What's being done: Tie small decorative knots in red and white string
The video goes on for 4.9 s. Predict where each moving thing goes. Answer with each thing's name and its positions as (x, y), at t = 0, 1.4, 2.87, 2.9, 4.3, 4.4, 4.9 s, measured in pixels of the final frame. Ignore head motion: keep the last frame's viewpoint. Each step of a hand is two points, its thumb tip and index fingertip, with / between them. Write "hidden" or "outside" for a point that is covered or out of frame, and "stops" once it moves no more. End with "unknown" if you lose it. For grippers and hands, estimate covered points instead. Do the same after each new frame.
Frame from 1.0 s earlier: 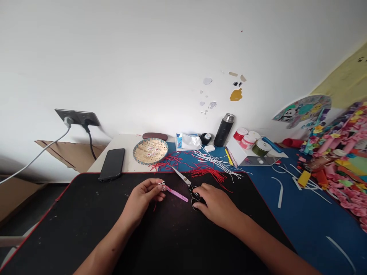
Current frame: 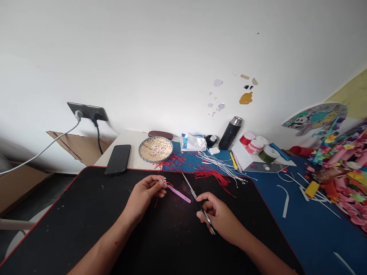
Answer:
black-handled metal scissors: (198, 200) (184, 205) (183, 208) (183, 208) (183, 185) (183, 185) (182, 188)
red and white string knot: (164, 183) (161, 179) (161, 181) (161, 181) (170, 185) stops
left hand: (167, 182)/(165, 180) (163, 179)/(161, 178) (166, 181)/(164, 181) (166, 182)/(164, 181) (173, 187)/(171, 184) stops
right hand: (196, 214)/(198, 203) (187, 237)/(179, 210) (184, 235)/(176, 215) (184, 235)/(176, 215) (177, 192)/(175, 187) (177, 192)/(175, 187) (175, 194)/(173, 193)

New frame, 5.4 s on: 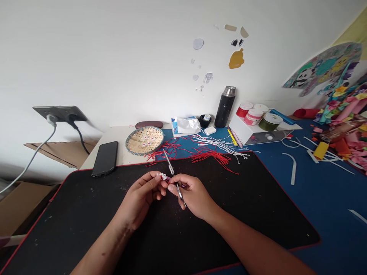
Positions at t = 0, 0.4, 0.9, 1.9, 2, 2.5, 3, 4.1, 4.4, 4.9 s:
black-handled metal scissors: (174, 177) (175, 177) (178, 174) (178, 173) (178, 173) (177, 174) (175, 176) (164, 188) stops
red and white string knot: (163, 176) (164, 177) (169, 180) (169, 184) (169, 184) (167, 179) (166, 178) (132, 165) stops
left hand: (163, 176)/(163, 177) (164, 178)/(164, 176) (171, 185)/(172, 178) (171, 185)/(172, 187) (171, 185)/(171, 188) (168, 180)/(167, 184) (170, 179)/(168, 184) (133, 163)/(134, 167) (132, 162)/(132, 169) (135, 163)/(134, 173)
right hand: (167, 185)/(168, 187) (167, 185)/(168, 188) (169, 182)/(170, 183) (170, 181)/(172, 183) (171, 181)/(172, 183) (170, 182)/(171, 185) (166, 186)/(168, 188) (164, 213)/(156, 196) (163, 215)/(155, 199) (163, 217)/(155, 199)

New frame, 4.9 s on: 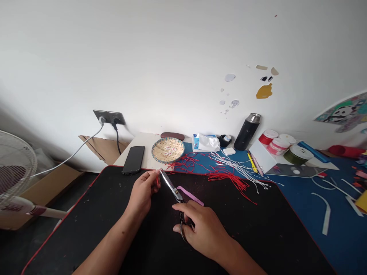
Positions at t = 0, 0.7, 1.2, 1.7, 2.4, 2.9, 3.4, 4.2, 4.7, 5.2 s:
left hand: (162, 170)/(158, 178) (164, 171)/(160, 179) (165, 171)/(161, 178) (165, 171)/(161, 179) (165, 171)/(164, 173) stops

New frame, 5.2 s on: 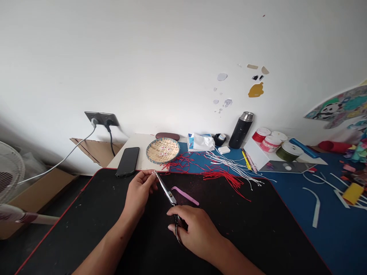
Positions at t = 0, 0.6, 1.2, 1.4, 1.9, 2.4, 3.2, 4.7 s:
black-handled metal scissors: (174, 203) (184, 192) (193, 192) (189, 195) (180, 176) (180, 177) (181, 178) (182, 179)
red and white string knot: (154, 173) (160, 175) (163, 176) (164, 177) (167, 180) (170, 184) stops
left hand: (158, 172)/(156, 173) (161, 173)/(160, 177) (164, 174)/(163, 177) (165, 175)/(164, 177) (170, 179)/(168, 180) (173, 185)/(172, 184) (174, 186)/(173, 185) (176, 184)/(175, 185)
right hand: (172, 229)/(166, 216) (180, 210)/(176, 196) (191, 209)/(187, 200) (185, 210)/(183, 210) (174, 182)/(174, 183) (173, 182)/(174, 184) (174, 183)/(175, 186) (176, 182)/(177, 187)

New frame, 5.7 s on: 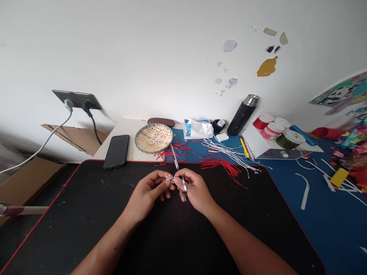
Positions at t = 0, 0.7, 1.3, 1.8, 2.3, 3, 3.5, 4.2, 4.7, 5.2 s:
black-handled metal scissors: (179, 173) (178, 173) (187, 179) (195, 192) (195, 197) (190, 207) (188, 201) (190, 204) (192, 197) (185, 178)
right hand: (173, 178)/(174, 182) (171, 181)/(173, 180) (183, 193)/(180, 191) (198, 216)/(189, 202) (193, 213)/(191, 204) (207, 228)/(186, 208) (204, 216)/(184, 203) (196, 226)/(183, 204) (187, 211)/(184, 204) (178, 186)/(178, 185)

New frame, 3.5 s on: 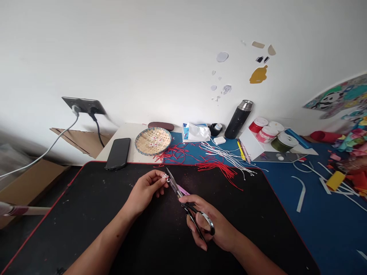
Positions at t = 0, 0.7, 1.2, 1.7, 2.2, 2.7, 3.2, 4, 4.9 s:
black-handled metal scissors: (183, 200) (185, 202) (187, 196) (181, 178) (180, 179) (181, 178) (180, 177) (178, 181) (180, 198)
red and white string knot: (166, 178) (167, 177) (164, 175) (170, 184) (171, 187) (172, 186) (170, 184) (169, 182) (152, 170)
left hand: (169, 178)/(167, 180) (170, 176)/(167, 178) (167, 176)/(165, 177) (172, 184)/(171, 185) (174, 187)/(173, 187) (174, 187)/(175, 190) (172, 188)/(173, 189) (172, 183)/(172, 186) (155, 168)/(155, 178)
right hand: (197, 213)/(179, 202) (189, 222)/(179, 203) (182, 209)/(180, 203) (174, 185)/(174, 185) (172, 185)/(175, 188) (174, 185)/(176, 188) (173, 186)/(174, 190) (171, 189)/(173, 192) (181, 228)/(171, 208)

